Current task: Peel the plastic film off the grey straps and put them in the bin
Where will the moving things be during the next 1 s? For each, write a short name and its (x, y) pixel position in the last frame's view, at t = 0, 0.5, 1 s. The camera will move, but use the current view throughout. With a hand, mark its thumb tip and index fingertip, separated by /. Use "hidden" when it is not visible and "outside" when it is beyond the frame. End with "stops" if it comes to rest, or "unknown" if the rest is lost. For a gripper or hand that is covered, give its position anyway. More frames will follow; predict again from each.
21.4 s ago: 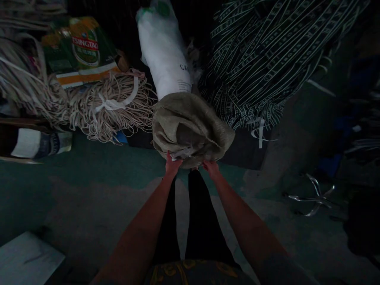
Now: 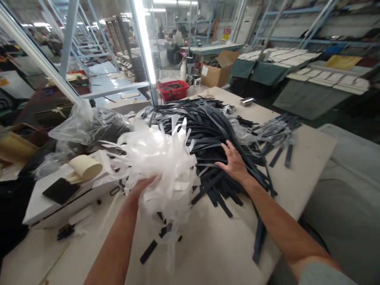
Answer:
bunch of dark grey straps: (211, 142) (206, 135) (202, 133)
right hand: (216, 164)/(220, 146) (217, 154)/(223, 134) (215, 131)/(216, 125)

